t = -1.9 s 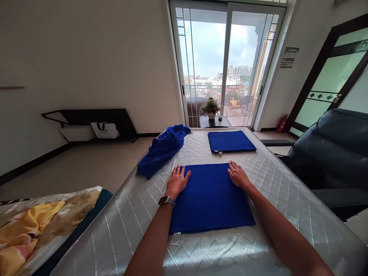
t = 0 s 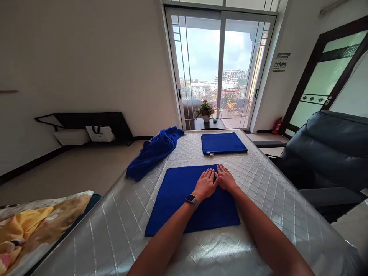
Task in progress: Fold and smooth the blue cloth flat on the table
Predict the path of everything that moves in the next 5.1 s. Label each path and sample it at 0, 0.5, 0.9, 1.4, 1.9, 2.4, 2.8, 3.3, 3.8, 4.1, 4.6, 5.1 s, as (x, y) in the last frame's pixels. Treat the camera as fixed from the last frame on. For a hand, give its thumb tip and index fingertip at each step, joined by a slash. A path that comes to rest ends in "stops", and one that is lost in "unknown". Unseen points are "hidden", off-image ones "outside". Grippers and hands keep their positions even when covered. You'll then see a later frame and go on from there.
left hand: (219, 178)/(216, 169) (192, 180)/(187, 172) (180, 180)/(174, 173) (180, 180)/(173, 173) (180, 180)/(172, 173) (180, 180)/(172, 173) (180, 180)/(172, 172) (179, 180)/(172, 173) (179, 180)/(171, 173) (179, 180)/(171, 173) (180, 179)/(171, 172) (221, 185)/(217, 176)
right hand: (215, 173)/(217, 166) (215, 173)/(218, 166) (215, 173)/(218, 166) (215, 174)/(218, 166) (215, 182)/(219, 172) stops

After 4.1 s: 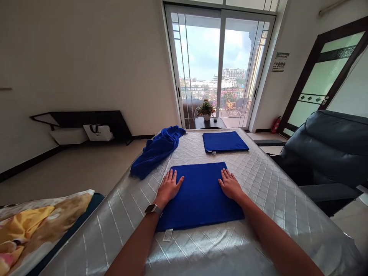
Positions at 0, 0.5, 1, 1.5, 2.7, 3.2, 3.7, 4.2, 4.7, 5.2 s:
left hand: (183, 177)/(175, 171) (183, 177)/(174, 171) (225, 182)/(220, 173) (201, 187)/(195, 177) (182, 189)/(174, 179) (182, 189)/(174, 179) (182, 189)/(174, 178) (185, 187)/(176, 177) (224, 192)/(220, 181) (190, 198)/(186, 185)
right hand: (218, 179)/(221, 170) (218, 179)/(222, 170) (220, 180)/(221, 171) (219, 179)/(222, 170) (219, 181)/(221, 171) (220, 189)/(223, 178) stops

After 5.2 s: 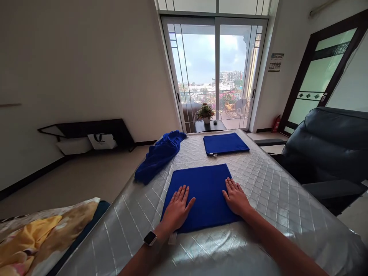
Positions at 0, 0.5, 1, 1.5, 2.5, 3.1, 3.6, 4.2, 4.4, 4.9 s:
left hand: (194, 201)/(189, 188) (184, 203)/(177, 190) (184, 203)/(177, 191) (184, 203)/(177, 191) (222, 208)/(220, 192) (188, 216)/(182, 199) (189, 218)/(181, 200) (190, 217)/(181, 199) (206, 210)/(199, 193) (222, 207)/(220, 191)

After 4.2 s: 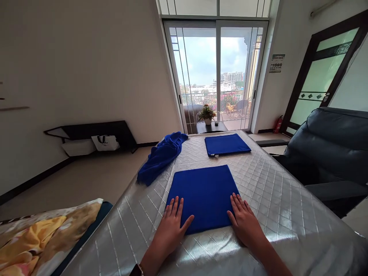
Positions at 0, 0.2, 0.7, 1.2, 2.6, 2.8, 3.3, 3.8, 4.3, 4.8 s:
left hand: (192, 217)/(183, 199) (208, 210)/(201, 193) (225, 208)/(222, 192) (183, 214)/(177, 198) (184, 215)/(176, 199) (191, 208)/(182, 194) (227, 190)/(221, 180) (186, 193)/(178, 184) stops

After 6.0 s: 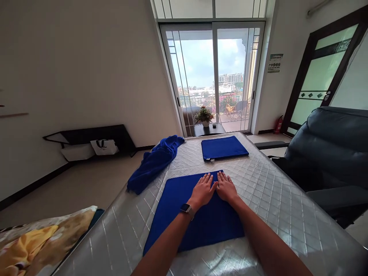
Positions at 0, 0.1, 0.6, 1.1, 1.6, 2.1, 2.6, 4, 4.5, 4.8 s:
left hand: (215, 184)/(213, 175) (217, 181)/(215, 174) (185, 184)/(180, 177) (183, 185)/(177, 178) (182, 185)/(176, 178) (182, 185)/(176, 178) (181, 183)/(174, 177) (180, 185)/(174, 178) (175, 183)/(171, 178) (168, 182)/(169, 179)
right hand: (215, 182)/(218, 173) (216, 182)/(218, 173) (215, 182)/(218, 173) (214, 183)/(218, 174) (214, 179)/(217, 171) (214, 179)/(217, 171) (214, 178)/(217, 170) (215, 179)/(217, 171) (223, 174)/(221, 169) (222, 174)/(220, 171)

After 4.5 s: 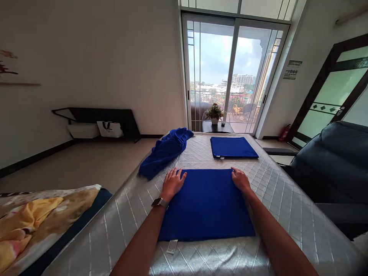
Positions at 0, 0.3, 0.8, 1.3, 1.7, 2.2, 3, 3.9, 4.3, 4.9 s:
left hand: (186, 174)/(181, 169) (179, 172)/(179, 170) (178, 173)/(178, 169) (186, 175)/(183, 169) (185, 175)/(182, 169) (201, 171)/(194, 164) (199, 178)/(195, 170) (192, 177)/(186, 170) stops
right hand: (233, 172)/(231, 168) (233, 173)/(230, 169) (232, 174)/(231, 167) (223, 176)/(227, 169) (223, 176)/(228, 168) (224, 175)/(228, 168) (225, 176)/(228, 168) (225, 176)/(228, 169) (226, 180)/(228, 172) (225, 182)/(229, 174)

